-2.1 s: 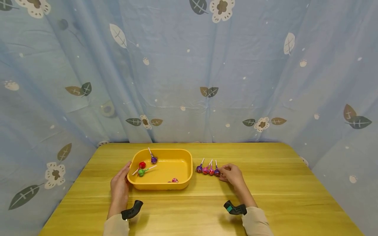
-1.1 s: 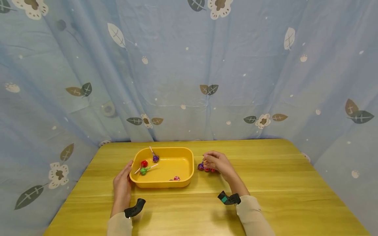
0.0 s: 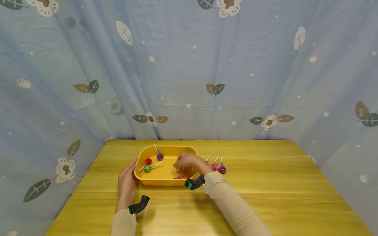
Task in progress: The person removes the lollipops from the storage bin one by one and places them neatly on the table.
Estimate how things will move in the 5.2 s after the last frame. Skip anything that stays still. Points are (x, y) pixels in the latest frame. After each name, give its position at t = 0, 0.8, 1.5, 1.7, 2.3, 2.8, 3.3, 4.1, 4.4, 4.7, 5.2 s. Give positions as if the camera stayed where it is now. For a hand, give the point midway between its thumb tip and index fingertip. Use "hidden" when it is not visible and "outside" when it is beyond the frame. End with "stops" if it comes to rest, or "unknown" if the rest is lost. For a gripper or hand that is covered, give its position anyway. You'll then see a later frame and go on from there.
pink lollipop: (181, 176) (181, 176) (178, 168) (183, 167) (200, 164) (218, 161) (229, 162) (231, 168) stops
right hand: (174, 169) (172, 175) (174, 165) (179, 162) (198, 160) (218, 159) (229, 159) (230, 166) stops

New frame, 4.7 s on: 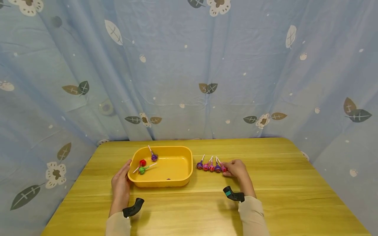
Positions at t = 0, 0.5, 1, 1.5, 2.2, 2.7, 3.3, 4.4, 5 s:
purple lollipop: (168, 179) (168, 179) (168, 179) (168, 179) (168, 179) (168, 179) hidden (168, 166) (186, 161)
right hand: (223, 165) (224, 165) (224, 160) (208, 157) (168, 160) (162, 171) (158, 179) (165, 161) (185, 158)

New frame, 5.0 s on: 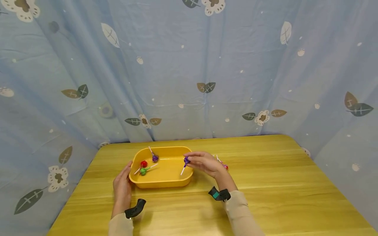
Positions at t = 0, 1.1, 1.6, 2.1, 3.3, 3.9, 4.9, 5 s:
purple lollipop: (187, 161) (212, 159) (223, 157) (230, 161) (229, 167) stops
right hand: (185, 158) (212, 157) (223, 155) (230, 159) (229, 164) (229, 164) (228, 161) (224, 159)

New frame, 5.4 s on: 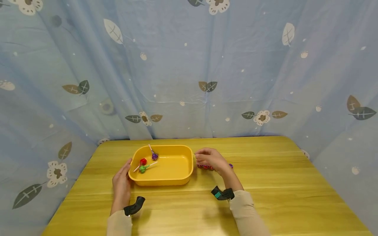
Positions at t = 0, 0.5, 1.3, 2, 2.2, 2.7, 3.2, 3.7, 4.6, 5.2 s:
purple lollipop: (154, 156) (154, 156) (154, 157) (152, 158) (152, 160) (155, 159) (163, 159) (178, 160) (210, 158) (231, 157)
right hand: (194, 155) (165, 152) (152, 156) (149, 155) (150, 156) (151, 156) (159, 154) (172, 156) (208, 153) (230, 151)

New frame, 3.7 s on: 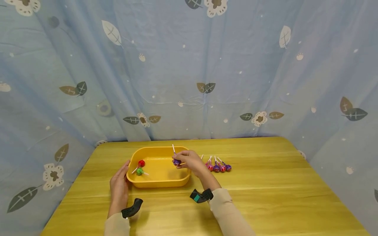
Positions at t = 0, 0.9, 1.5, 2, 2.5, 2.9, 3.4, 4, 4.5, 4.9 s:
purple lollipop: (177, 161) (209, 159) (230, 158) (235, 161) (236, 166) stops
right hand: (171, 157) (206, 154) (229, 152) (233, 157) (235, 162) (233, 163) (233, 162) (232, 156) (206, 153) (178, 155)

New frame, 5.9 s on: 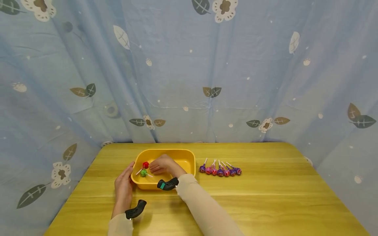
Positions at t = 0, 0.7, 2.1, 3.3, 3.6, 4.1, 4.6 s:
green lollipop: (144, 173) (144, 175) (154, 170) (196, 161) (209, 163) (235, 160) (244, 165)
right hand: (147, 167) (140, 173) (151, 167) (195, 157) (208, 158) (233, 156) (242, 161)

